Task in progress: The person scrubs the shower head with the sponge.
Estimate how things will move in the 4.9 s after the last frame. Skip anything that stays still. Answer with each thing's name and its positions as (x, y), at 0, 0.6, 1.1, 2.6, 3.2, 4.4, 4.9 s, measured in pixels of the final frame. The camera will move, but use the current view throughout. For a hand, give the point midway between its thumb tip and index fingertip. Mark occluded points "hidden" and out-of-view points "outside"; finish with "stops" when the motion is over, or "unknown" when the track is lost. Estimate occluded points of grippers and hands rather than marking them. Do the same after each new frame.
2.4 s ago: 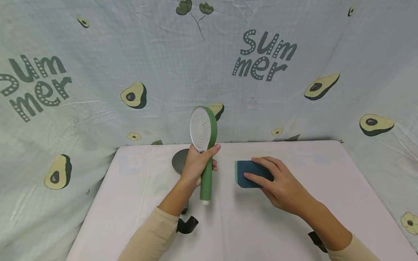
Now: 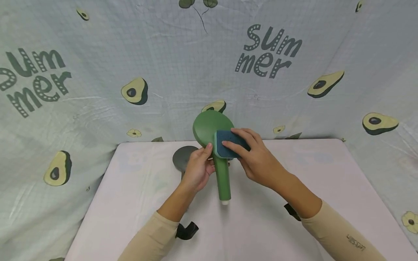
green shower head: (216, 146) (214, 142) (213, 140) (219, 142) (212, 138) (210, 135) (209, 134)
blue and teal sponge: (232, 144) (228, 180) (229, 183) (236, 152) (239, 181) (232, 187) (245, 177)
left hand: (214, 144) (211, 143) (210, 141) (216, 145) (210, 138) (208, 135) (205, 132)
right hand: (228, 152) (226, 187) (229, 192) (236, 157) (236, 184) (229, 197) (244, 184)

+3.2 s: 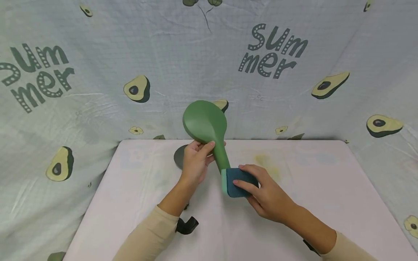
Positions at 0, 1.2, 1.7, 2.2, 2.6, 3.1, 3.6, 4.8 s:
green shower head: (214, 138) (212, 135) (211, 134) (213, 136) (215, 140) (228, 156) (243, 167) (243, 168)
blue and teal sponge: (240, 182) (232, 188) (245, 179) (233, 194) (254, 182) (276, 170) (280, 170) (273, 172)
left hand: (211, 138) (210, 134) (207, 132) (209, 133) (211, 140) (223, 155) (234, 164) (222, 157)
right hand: (237, 186) (229, 198) (244, 185) (229, 201) (251, 190) (272, 178) (275, 178) (269, 179)

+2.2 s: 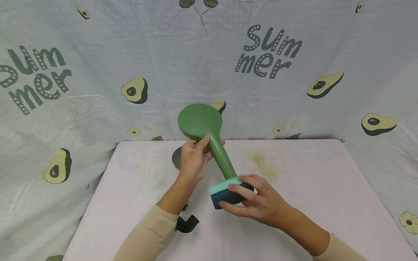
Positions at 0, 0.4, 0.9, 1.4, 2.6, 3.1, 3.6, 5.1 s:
green shower head: (210, 136) (212, 139) (226, 156) (241, 166) stops
gray shower head: (177, 159) (177, 159) (177, 159) (177, 159) (177, 159) (177, 159) (177, 159) (181, 171)
blue and teal sponge: (231, 193) (252, 181) (273, 169) (277, 168) (271, 171) (262, 172) (258, 173) (258, 171)
left hand: (206, 133) (209, 140) (221, 155) (232, 164) (220, 158) (192, 166) (182, 177) (183, 175)
right hand: (228, 200) (249, 189) (269, 177) (273, 176) (266, 178) (258, 180) (254, 181) (255, 177)

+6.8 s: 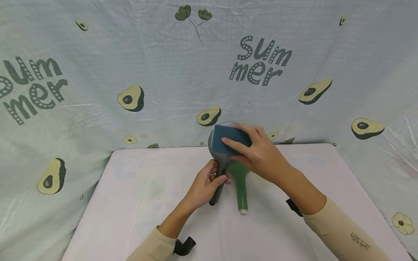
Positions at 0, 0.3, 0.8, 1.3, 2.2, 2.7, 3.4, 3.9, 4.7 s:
gray shower head: (221, 161) (221, 159) (222, 138) (221, 157) (222, 159) (222, 160) (222, 158) (215, 139) (213, 140)
blue and teal sponge: (231, 140) (230, 126) (220, 154) (226, 131) (227, 133) (224, 145) (238, 124) (226, 151) (224, 153)
left hand: (223, 169) (222, 170) (220, 168) (220, 170) (219, 171) (220, 172) (218, 169) (214, 164) (211, 159)
right hand: (226, 150) (224, 137) (216, 161) (221, 140) (222, 140) (219, 154) (233, 131) (222, 157) (221, 160)

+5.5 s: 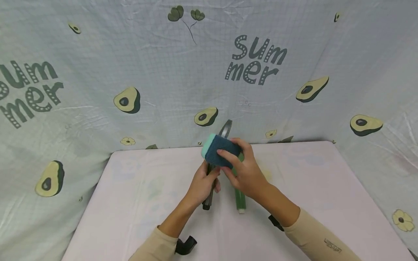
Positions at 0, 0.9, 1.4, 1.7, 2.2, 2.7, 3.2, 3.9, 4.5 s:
gray shower head: (214, 163) (220, 159) (218, 161) (221, 159) (221, 136) (218, 157) (219, 137) (211, 156) (212, 152)
blue and teal sponge: (221, 152) (222, 132) (218, 143) (224, 122) (214, 151) (222, 123) (215, 153) (221, 146) (232, 116)
right hand: (217, 159) (216, 141) (216, 147) (220, 132) (211, 159) (217, 133) (212, 160) (217, 156) (226, 126)

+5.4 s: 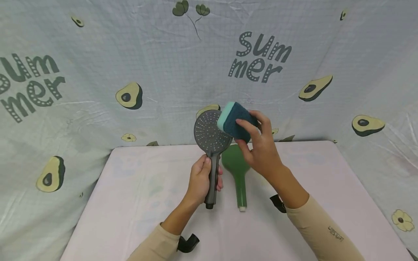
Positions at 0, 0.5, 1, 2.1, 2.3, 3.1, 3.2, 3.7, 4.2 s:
gray shower head: (214, 151) (211, 136) (216, 152) (222, 158) (223, 160) (214, 150) (218, 155) (213, 161) (211, 162)
blue and teal sponge: (238, 122) (222, 150) (235, 110) (238, 129) (230, 137) (251, 129) (243, 131) (229, 145) (224, 150)
right hand: (233, 132) (221, 156) (233, 115) (232, 136) (227, 145) (247, 137) (239, 140) (229, 152) (224, 157)

